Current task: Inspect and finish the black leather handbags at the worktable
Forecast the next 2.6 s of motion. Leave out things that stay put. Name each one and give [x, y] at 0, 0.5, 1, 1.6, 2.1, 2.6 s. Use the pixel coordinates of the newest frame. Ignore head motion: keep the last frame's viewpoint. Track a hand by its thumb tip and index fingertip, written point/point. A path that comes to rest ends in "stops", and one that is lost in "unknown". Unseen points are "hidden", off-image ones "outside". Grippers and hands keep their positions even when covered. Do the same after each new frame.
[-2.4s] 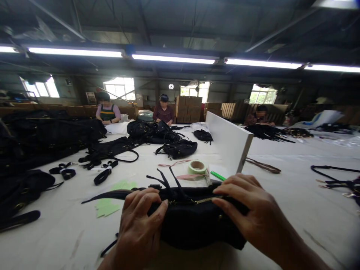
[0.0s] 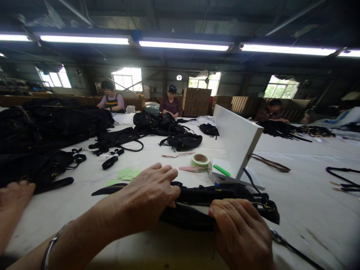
black leather handbag with gold buckles: [194, 208] [196, 208] [197, 222] [193, 225] [195, 228] [197, 228]
left hand: [170, 199]/[169, 204] [131, 183]/[123, 196] [176, 194]/[179, 195] [173, 179]/[172, 181] [177, 184]/[176, 184] [179, 195]/[179, 198]
right hand: [217, 210]/[210, 215] [236, 220]/[220, 219] [237, 239]/[219, 237] outside outside outside

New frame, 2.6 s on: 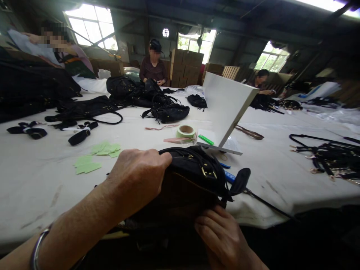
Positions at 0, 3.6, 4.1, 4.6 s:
black leather handbag with gold buckles: [177, 194] hidden hidden [173, 168]
small green paper tag: hidden [100, 148] [108, 155] [102, 145]
right hand: [208, 233]/[195, 234] [108, 149]/[109, 151] [114, 154]/[115, 157] [102, 145]/[107, 148]

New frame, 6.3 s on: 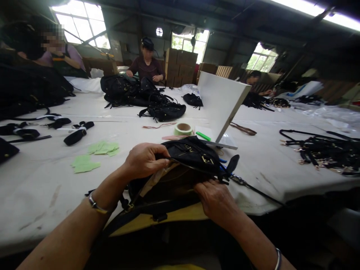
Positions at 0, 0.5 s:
right hand: [205, 194]/[199, 195] [203, 191]/[194, 188]

